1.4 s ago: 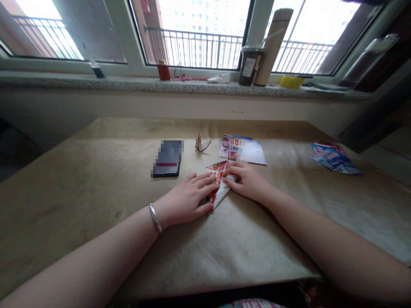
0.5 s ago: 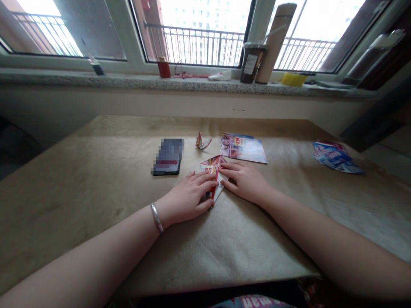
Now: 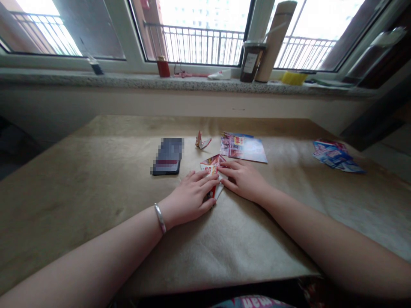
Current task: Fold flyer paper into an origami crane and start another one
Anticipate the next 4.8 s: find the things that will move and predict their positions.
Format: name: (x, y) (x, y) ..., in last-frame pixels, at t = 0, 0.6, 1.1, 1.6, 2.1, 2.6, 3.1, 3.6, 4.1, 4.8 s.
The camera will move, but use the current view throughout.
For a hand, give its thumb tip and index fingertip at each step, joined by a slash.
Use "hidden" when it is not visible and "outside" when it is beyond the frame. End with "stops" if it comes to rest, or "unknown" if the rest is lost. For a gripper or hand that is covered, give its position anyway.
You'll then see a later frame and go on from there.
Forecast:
left hand: (216, 200)/(221, 182) (215, 201)/(220, 196) (215, 201)/(219, 194) (214, 202)/(219, 198) (214, 202)/(219, 200) (214, 203)/(219, 201) (213, 205)/(217, 201) (200, 190)/(214, 188) (206, 190)/(211, 187) (196, 190)/(196, 192)
right hand: (222, 180)/(216, 169) (222, 180)/(217, 169) (227, 191)/(222, 191) (227, 192)/(222, 195) (229, 188)/(225, 191) (235, 174)/(233, 177) (236, 171)/(235, 172) (226, 187)/(222, 189) (223, 186)/(218, 187) (223, 187)/(218, 187)

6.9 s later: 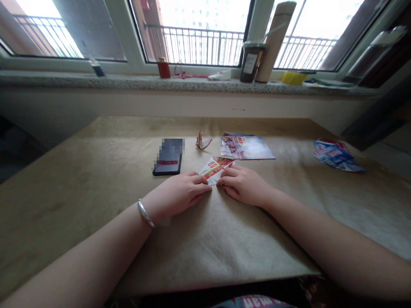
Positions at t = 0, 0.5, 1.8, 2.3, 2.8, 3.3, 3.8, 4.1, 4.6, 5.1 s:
left hand: (204, 194)/(212, 193) (204, 194)/(213, 189) (206, 191)/(213, 189) (204, 192)/(213, 189) (210, 201)/(218, 197) (209, 209)/(219, 186) (210, 201)/(219, 188) (210, 204)/(219, 188) (204, 217)/(219, 187) (209, 202)/(218, 187)
right hand: (224, 186)/(218, 187) (225, 185)/(219, 186) (244, 178)/(239, 184) (235, 176)/(231, 172) (230, 180)/(226, 174) stops

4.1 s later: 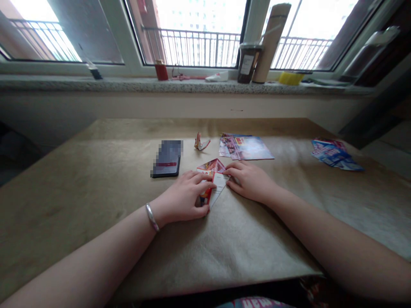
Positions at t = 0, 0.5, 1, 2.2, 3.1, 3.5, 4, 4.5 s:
left hand: (208, 206)/(217, 190) (202, 219)/(217, 188) (207, 203)/(217, 189) (206, 210)/(211, 178) (205, 204)/(211, 180) (206, 204)/(208, 180) (205, 203)/(215, 186) (201, 196)/(210, 189)
right hand: (227, 182)/(224, 176) (228, 182)/(224, 176) (227, 182)/(224, 175) (227, 182)/(221, 170) (227, 182)/(220, 170) (230, 173)/(223, 166) (228, 182)/(225, 176) (226, 189)/(219, 177)

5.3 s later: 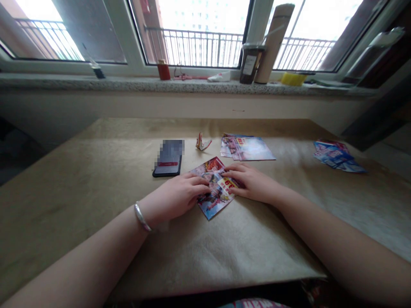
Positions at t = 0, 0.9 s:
left hand: (199, 194)/(214, 192) (203, 198)/(202, 201)

